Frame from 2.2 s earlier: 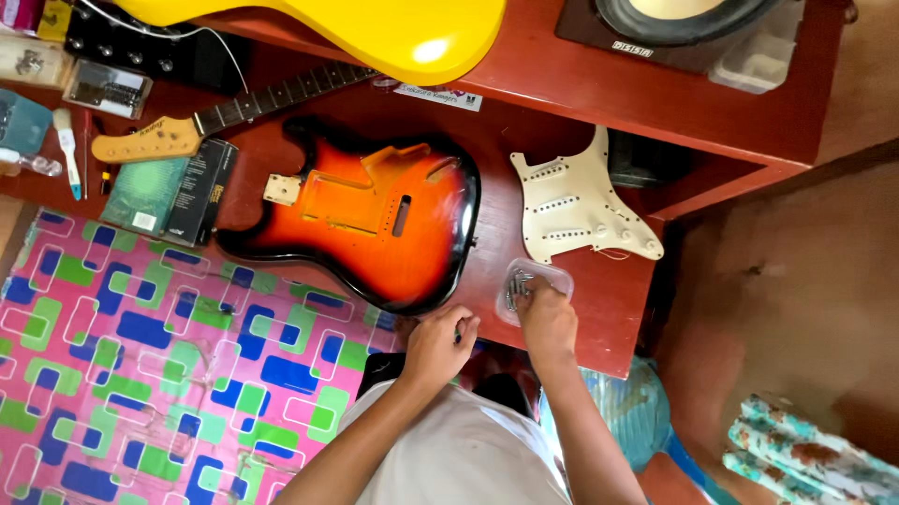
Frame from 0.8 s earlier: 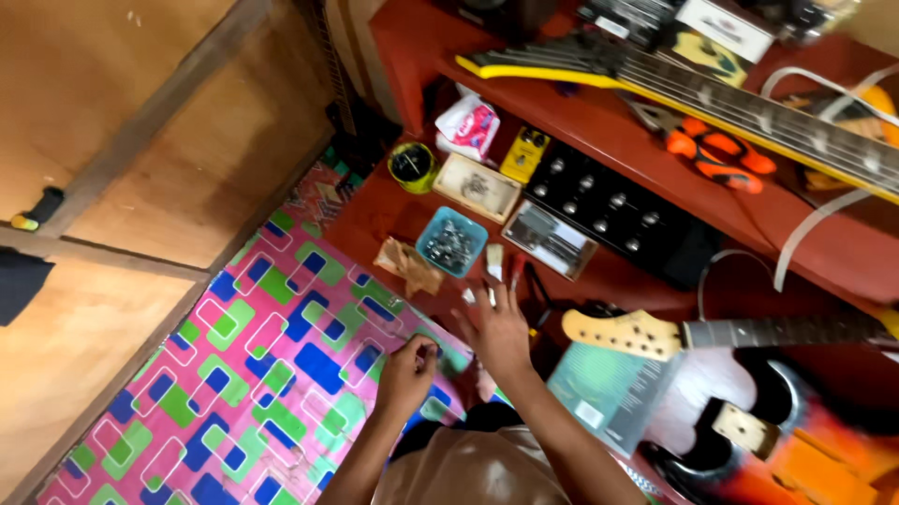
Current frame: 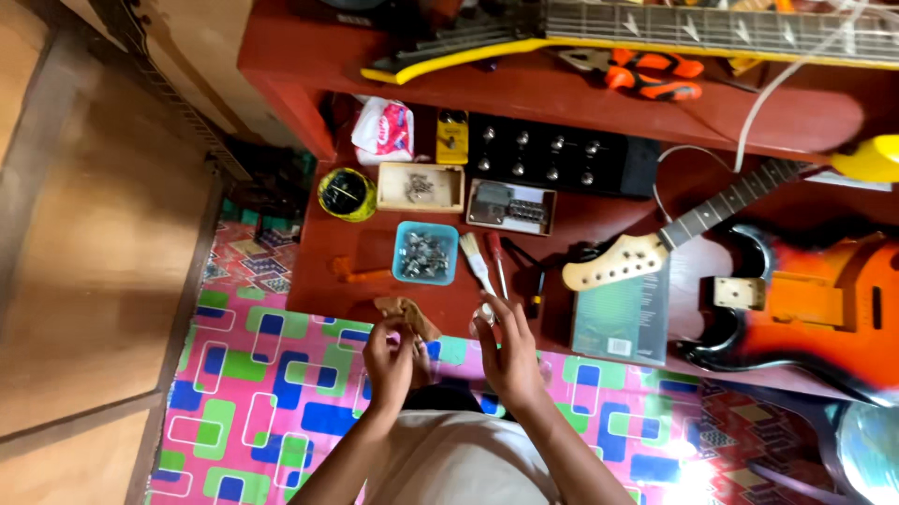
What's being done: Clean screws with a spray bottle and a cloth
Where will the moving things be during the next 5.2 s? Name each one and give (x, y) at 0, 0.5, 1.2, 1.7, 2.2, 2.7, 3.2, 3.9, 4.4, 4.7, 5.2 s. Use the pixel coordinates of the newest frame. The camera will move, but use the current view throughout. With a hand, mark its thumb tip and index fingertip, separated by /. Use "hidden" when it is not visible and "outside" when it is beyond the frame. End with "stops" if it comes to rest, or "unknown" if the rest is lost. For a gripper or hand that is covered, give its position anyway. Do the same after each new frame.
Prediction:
small clear spray bottle: (487, 316) (804, 455) outside (793, 480) (692, 446) outside outside outside outside outside outside
orange-brown cloth: (407, 318) (700, 422) (577, 364) (678, 394) (807, 433) outside outside outside stops
white paintbrush with teal tip: (479, 267) (479, 267) (479, 267) (474, 264) (595, 372) outside outside outside stops
left hand: (408, 326)/(407, 325) (680, 386)/(671, 402) (566, 319)/(556, 329) (481, 299)/(472, 298) (588, 417)/(594, 418) outside outside outside outside outside outside
right hand: (480, 322)/(483, 292) (828, 467)/(833, 421) outside (782, 486)/(778, 454) (685, 452)/(690, 451) outside outside outside outside outside outside

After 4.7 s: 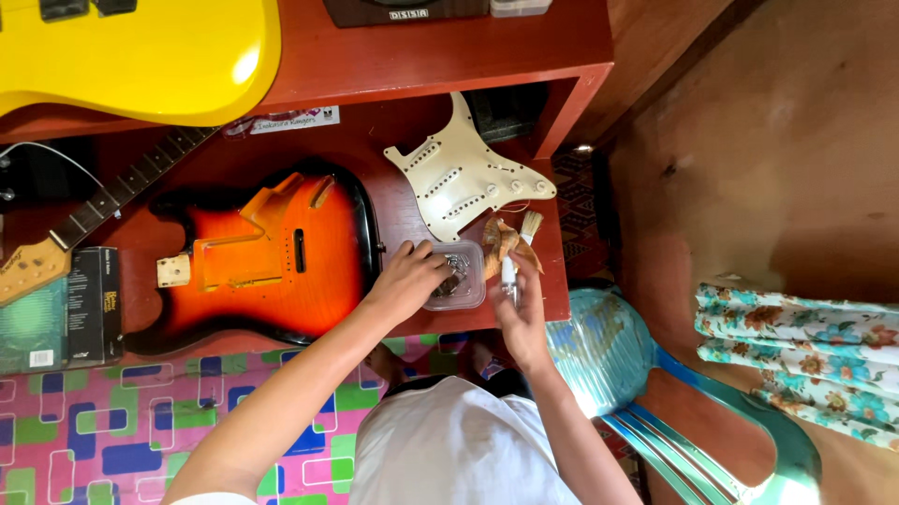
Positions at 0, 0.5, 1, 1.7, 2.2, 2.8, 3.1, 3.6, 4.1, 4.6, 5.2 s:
small clear spray bottle: (508, 279) (486, 296) (479, 288) (467, 277) (446, 285) (443, 285) (438, 282) (435, 273) (427, 274) (406, 215) (380, 210)
orange-brown cloth: (506, 245) (506, 245) (506, 245) (506, 245) (506, 245) (506, 245) (506, 245) (506, 245) (506, 245) (506, 245) (488, 222)
long metal screw: hidden (443, 254) (434, 255) (422, 237) (413, 240) (405, 253) (420, 266) (424, 261) (424, 265) (423, 270) (422, 275)
left hand: (450, 265)/(437, 278) (467, 264)/(478, 254) (476, 258)/(482, 259) (433, 235)/(462, 214) (422, 240)/(456, 218) (385, 220)/(430, 212) (414, 235)/(434, 216) (412, 243)/(435, 228) (419, 246)/(440, 240) (384, 247)/(406, 248) (412, 278)/(425, 269)
right hand: (496, 290)/(509, 251) (492, 285)/(475, 244) (485, 286)/(478, 245) (458, 282)/(469, 234) (433, 292)/(441, 248) (433, 289)/(433, 250) (434, 284)/(429, 251) (432, 288)/(424, 243) (428, 287)/(416, 244) (394, 217)/(400, 200) (466, 229)/(472, 211)

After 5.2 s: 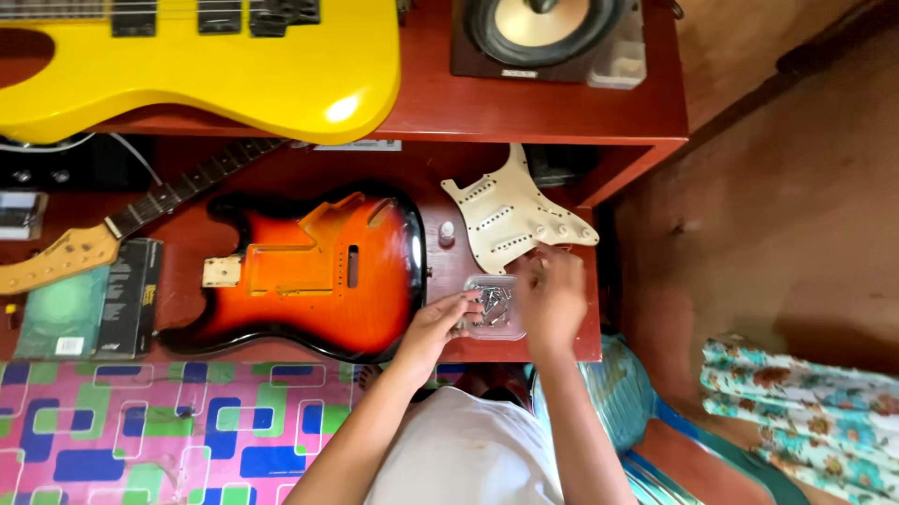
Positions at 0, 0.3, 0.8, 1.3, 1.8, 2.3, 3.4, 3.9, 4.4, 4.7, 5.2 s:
orange-brown cloth: (539, 258) (542, 286) (543, 307) (543, 323) (544, 330) (532, 321) (513, 305) (512, 300) (491, 287) (489, 277) (493, 274)
left hand: (466, 302)/(475, 294) (501, 302)/(504, 298) (546, 321)/(555, 311) (541, 306)/(497, 272) (535, 352)/(537, 320) (530, 327)/(520, 311) (479, 298)/(470, 254) (486, 303)/(496, 257) (484, 286)/(478, 243) (479, 299)/(460, 255) (467, 286)/(468, 254)
right hand: (525, 261)/(536, 246) (555, 294)/(558, 288) (557, 326)/(558, 306) (565, 310)/(570, 296) (569, 312)/(583, 313) (551, 324)/(559, 318) (516, 332)/(520, 320) (505, 317)/(511, 306) (487, 308)/(485, 306) (500, 301)/(509, 295) (500, 294)/(511, 292)

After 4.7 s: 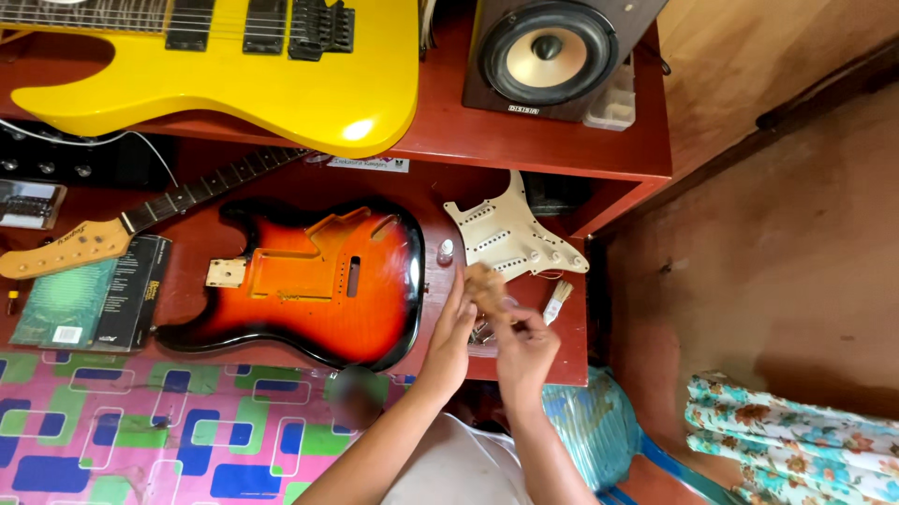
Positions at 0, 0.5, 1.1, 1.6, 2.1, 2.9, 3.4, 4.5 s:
orange-brown cloth: (485, 290) (490, 287) (471, 300) (468, 302) (466, 300) (481, 331) (476, 339) (469, 323)
left hand: (474, 309)/(459, 268) (464, 297)/(466, 267) (451, 289)/(456, 286) (445, 299)/(449, 291) (448, 289)/(461, 280) (463, 324)/(454, 292) (462, 323)/(463, 307) (446, 309)/(449, 306)
right hand: (494, 314)/(503, 309) (495, 307)/(505, 306) (460, 320)/(470, 312) (462, 328)/(475, 316) (466, 346)/(480, 349) (473, 321)/(481, 313) (467, 325)/(466, 324) (487, 350)/(461, 346)

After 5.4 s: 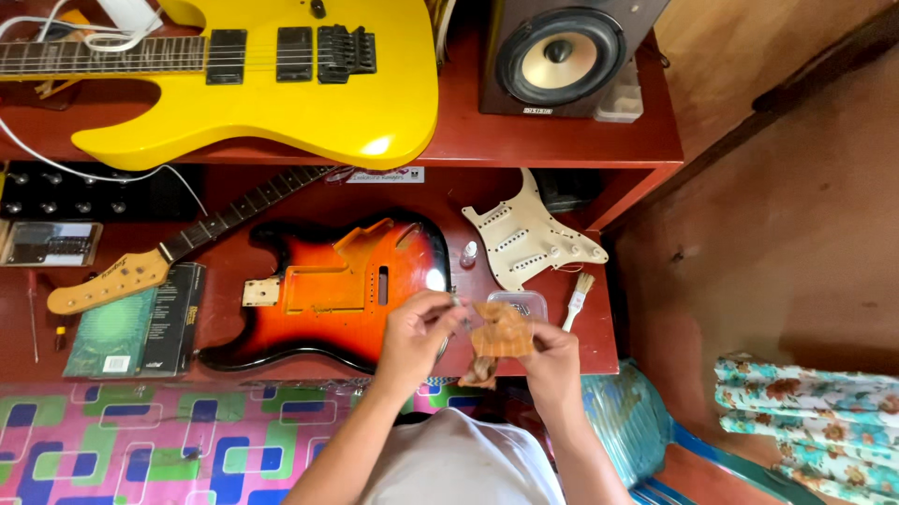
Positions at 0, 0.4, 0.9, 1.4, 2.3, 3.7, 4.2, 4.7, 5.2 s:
orange-brown cloth: (497, 338) (488, 315) (479, 315) (501, 319) (487, 343) (462, 361) (452, 352) (449, 334) (442, 334)
long metal screw: (461, 307) hidden hidden hidden (471, 323) (475, 324) (473, 319) hidden hidden
left hand: (465, 311)/(463, 304) (464, 327)/(473, 302) (456, 329)/(466, 316) (474, 319)/(485, 307) (476, 330)/(480, 321) (458, 340)/(471, 329) (467, 337)/(466, 323) (453, 323)/(448, 300) (447, 322)/(449, 318)
right hand: (500, 335)/(503, 333) (492, 305)/(492, 304) (490, 313)/(489, 304) (509, 327)/(508, 309) (496, 345)/(492, 333) (487, 339)/(492, 323) (488, 337)/(497, 324) (470, 338)/(481, 305) (468, 333)/(473, 331)

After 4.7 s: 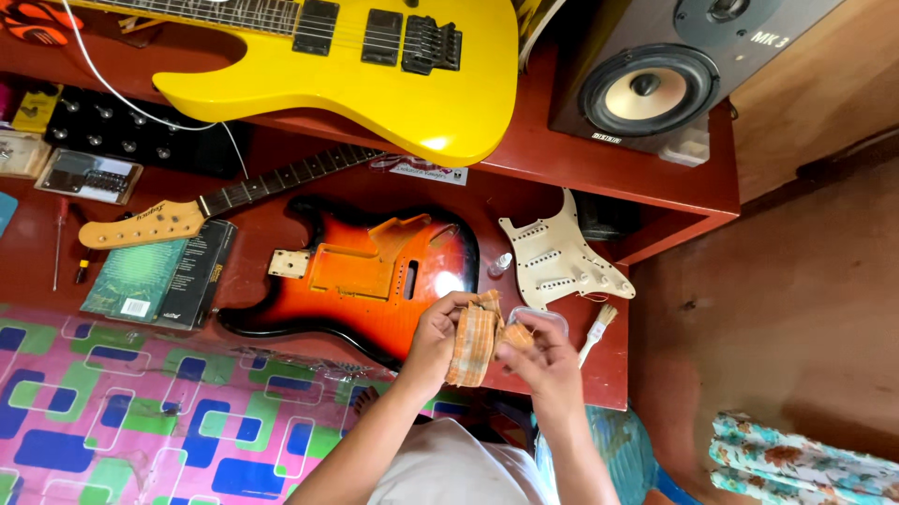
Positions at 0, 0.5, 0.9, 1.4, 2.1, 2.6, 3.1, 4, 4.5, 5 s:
orange-brown cloth: (479, 339) (473, 339) (470, 337) (473, 346) (460, 328) (470, 345) (488, 347) (472, 341) (464, 356) (488, 359)
left hand: (484, 330)/(483, 306) (480, 328)/(482, 325) (463, 319)/(458, 319) (474, 333)/(476, 328) (458, 323)/(470, 302) (483, 337)/(481, 319) (488, 328)/(491, 323) (469, 321)/(471, 304) (457, 337)/(458, 342) (492, 343)/(496, 330)
right hand: (501, 348)/(515, 317) (498, 342)/(502, 342) (498, 351)/(506, 341) (503, 334)/(494, 336) (509, 361)/(497, 330) (494, 343)/(498, 333) (502, 344)/(509, 337) (489, 358)/(492, 341) (479, 353)/(481, 342) (504, 358)/(504, 337)

